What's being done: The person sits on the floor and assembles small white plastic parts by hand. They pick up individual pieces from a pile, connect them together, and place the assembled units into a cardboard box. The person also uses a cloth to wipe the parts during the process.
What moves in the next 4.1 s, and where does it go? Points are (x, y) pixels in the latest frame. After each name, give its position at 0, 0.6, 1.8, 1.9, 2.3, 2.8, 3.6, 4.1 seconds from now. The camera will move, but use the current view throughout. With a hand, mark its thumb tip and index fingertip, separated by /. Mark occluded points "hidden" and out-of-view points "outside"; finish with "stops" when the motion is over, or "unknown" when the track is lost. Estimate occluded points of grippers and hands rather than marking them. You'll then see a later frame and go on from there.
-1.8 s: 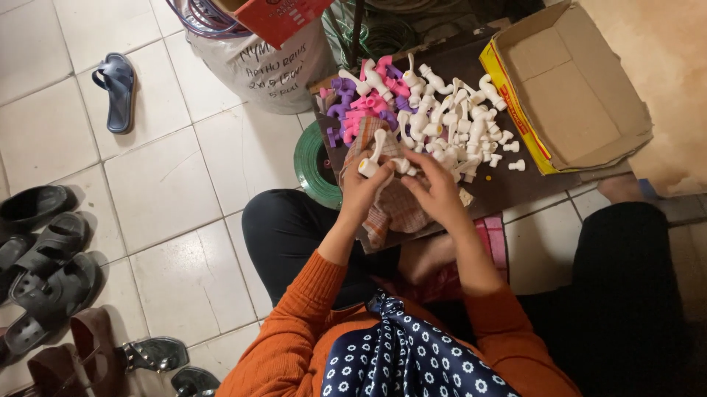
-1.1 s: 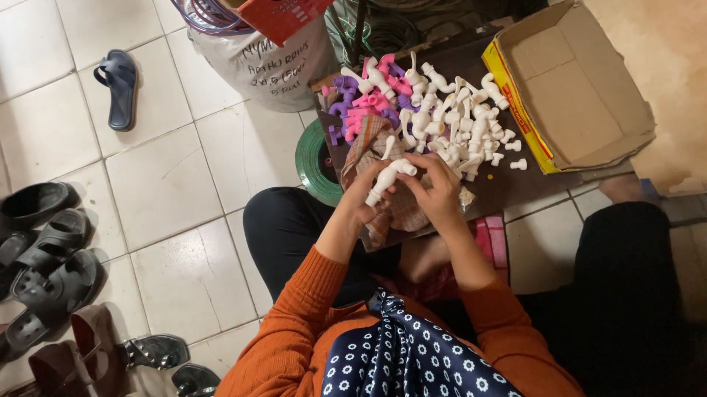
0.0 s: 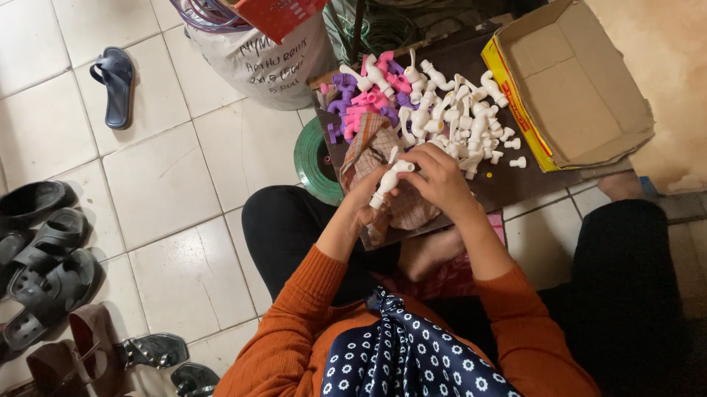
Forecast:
small white plastic nozzle: hidden (414, 167) (432, 167) (430, 168) (421, 181) (427, 178) stops
left hand: (392, 160)/(401, 174) (402, 180)/(387, 176) (385, 157)/(392, 167) (387, 158)/(394, 166) (399, 164)/(400, 166) stops
right hand: (394, 172)/(400, 157) (421, 151)/(418, 160) (423, 182)/(424, 161) (419, 183)/(421, 160) (413, 192)/(414, 176) (414, 190)/(413, 175) (421, 204)/(414, 160) (420, 196)/(417, 176)

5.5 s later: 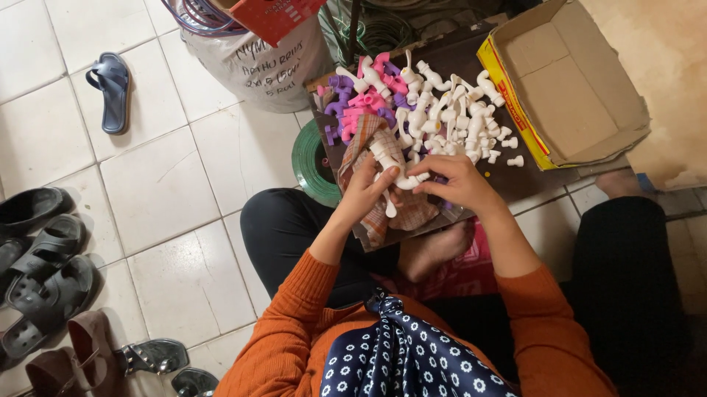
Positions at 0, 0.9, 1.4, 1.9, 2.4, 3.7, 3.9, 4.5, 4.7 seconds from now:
white plastic faucet: (391, 169) (387, 164) (389, 163) (404, 161) (458, 128) (568, 20) (570, 21) (565, 25) (565, 25)
small white plastic nozzle: (421, 178) (416, 174) (414, 176) (432, 153) hidden hidden hidden hidden hidden
left hand: (400, 169)/(397, 165) (404, 177)/(385, 160) (407, 182)/(387, 163) (415, 175)/(407, 144) (404, 129)/(380, 93) (377, 129)/(375, 121) (378, 129)/(377, 119) (386, 143)/(387, 133) (380, 143)/(383, 134)
right hand: (410, 192)/(408, 175) (404, 184)/(406, 173) (401, 189)/(405, 172) (417, 166)/(426, 129) (472, 128)/(482, 105) (577, 26)/(590, 8) (584, 24)/(599, 6) (426, 70)/(430, 58) (426, 73)/(431, 62)

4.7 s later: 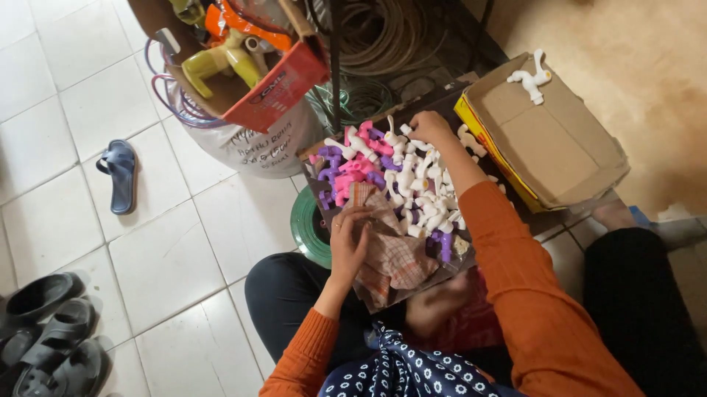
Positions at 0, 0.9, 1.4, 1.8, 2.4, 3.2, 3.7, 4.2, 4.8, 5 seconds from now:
white plastic faucet: (413, 135) (360, 229) (362, 224) (374, 231) (405, 237) (394, 248) (387, 233) (398, 219) (387, 245) (384, 235)
plaid cloth: (387, 251) (387, 251) (394, 227) (388, 263) (412, 257) (411, 284) (407, 271) (406, 264) (389, 290) (391, 286)
left hand: (368, 222)/(369, 214) (381, 245)/(369, 220) (357, 225)/(360, 210) (381, 240)/(378, 221) (400, 252)/(381, 233) (404, 260)/(395, 240) (393, 242)/(390, 238) (406, 232)/(397, 220) (412, 258)/(400, 244) (405, 239)/(375, 214)
right hand: (408, 136)/(411, 126) (397, 218)/(398, 208) (389, 242)/(384, 235) (391, 243)/(380, 226) (412, 241)/(418, 214) (404, 252)/(401, 229) (402, 236)/(401, 219) (404, 216)/(403, 203) (390, 234)/(385, 229) (400, 232)/(402, 219)

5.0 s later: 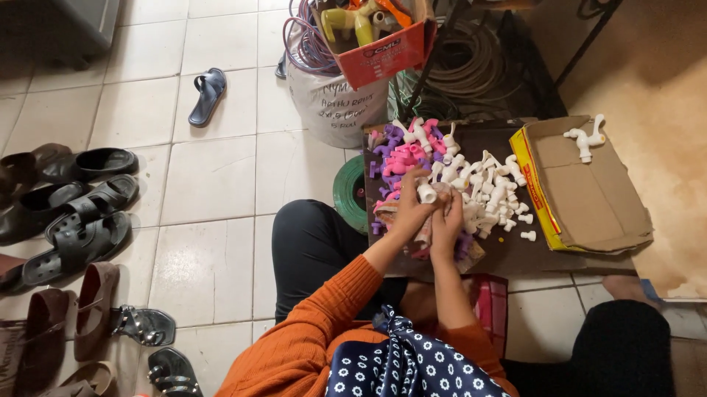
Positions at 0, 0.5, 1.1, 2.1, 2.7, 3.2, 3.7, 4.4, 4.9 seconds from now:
white plastic faucet: (428, 194) (410, 185) (405, 184) (421, 195) (437, 207) (438, 206) (434, 212) (450, 209) (440, 186)
plaid cloth: (422, 229) (425, 220) (417, 217) (430, 194) stops
small white plastic nozzle: hidden hidden (541, 229) (533, 225) (477, 208) (470, 212) (463, 222) (476, 215) (466, 186)
left hand: (448, 197)/(429, 171) (424, 175)/(414, 161) (419, 189)/(404, 156) (443, 200)/(434, 190) (448, 219)/(439, 184) (449, 219)/(440, 187) (449, 226)/(441, 188) (430, 255)/(442, 183) (455, 192)/(451, 176)
right hand: (441, 198)/(446, 189) (429, 208)/(434, 196) (416, 211)/(411, 208) (524, 226)/(536, 222) (467, 217)/(474, 201) (458, 225)/(464, 208) (453, 228)/(456, 215) (464, 221)/(471, 211) (453, 197)/(462, 177)

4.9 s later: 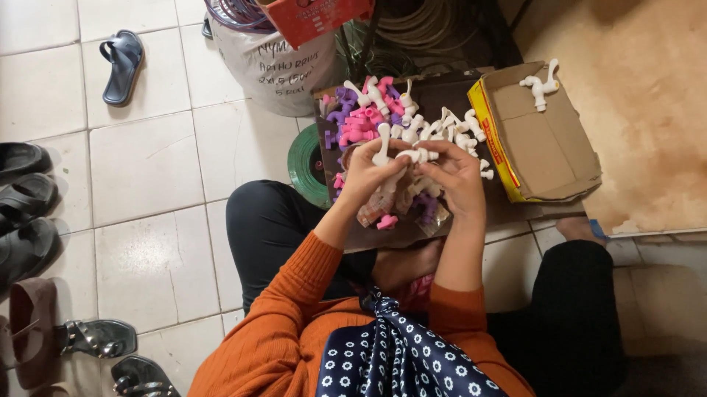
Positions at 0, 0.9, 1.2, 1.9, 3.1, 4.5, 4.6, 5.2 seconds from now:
white plastic faucet: (400, 156) (423, 151) (426, 152) (429, 158) (425, 150) (422, 154) (425, 155) (416, 139)
small white plastic nozzle: (428, 156) (455, 151) (457, 151) (462, 158) (451, 151) hidden hidden hidden
left hand: (417, 162)/(411, 144) (446, 159)/(441, 136) (448, 161)/(442, 140) (454, 172)/(450, 143) (438, 150)/(443, 144) (434, 155)/(433, 153) (432, 161)/(433, 160) (422, 134)/(413, 132)
right hand: (415, 166)/(423, 143) (440, 159)/(458, 142) (442, 155)/(452, 145) (448, 161)/(458, 149) (451, 155)/(449, 145) (430, 159)/(437, 148) (430, 160)/(435, 151) (427, 149)/(434, 134)

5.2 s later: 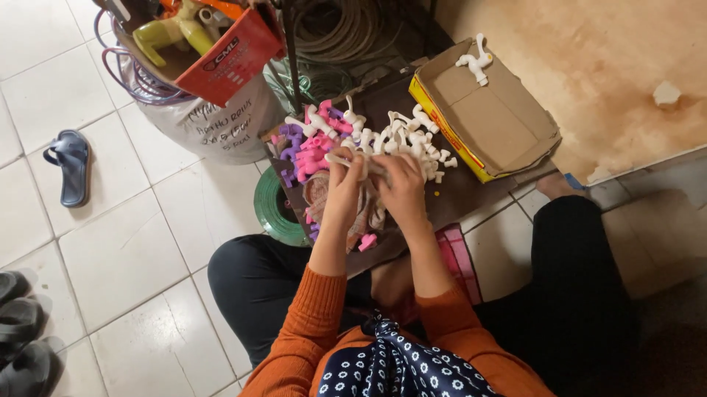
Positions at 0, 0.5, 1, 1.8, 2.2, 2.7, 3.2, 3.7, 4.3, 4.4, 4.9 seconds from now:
white plastic faucet: (359, 164) (387, 138) (478, 59) (480, 67) (473, 69) stops
white plastic faucet: hidden hidden hidden hidden hidden (416, 143) (328, 164) (344, 202) (339, 178) (338, 177) (281, 172)
plaid cloth: (329, 201) (329, 201) (329, 201) (329, 201) (329, 201) (329, 201) (343, 216) (352, 219) (365, 189) (361, 197) (326, 185)
left hand: (362, 159)/(352, 160) (402, 151)/(368, 130) (373, 160)/(367, 150) (374, 163)/(369, 153) (369, 161)/(364, 150) (372, 164)/(367, 150) (321, 169)/(317, 158) (358, 198)/(347, 176) (344, 186)/(332, 177) (341, 182)/(331, 174) (288, 181)/(273, 175)
right hand: (373, 171)/(372, 156) (393, 149)/(395, 129) (474, 67)/(491, 56) (471, 78)/(488, 69) (425, 109)/(429, 106) (408, 143)/(417, 132) (354, 204)/(365, 181) (360, 181)/(342, 177) (382, 173)/(380, 166) (357, 187)/(349, 178) (343, 196)/(332, 191)

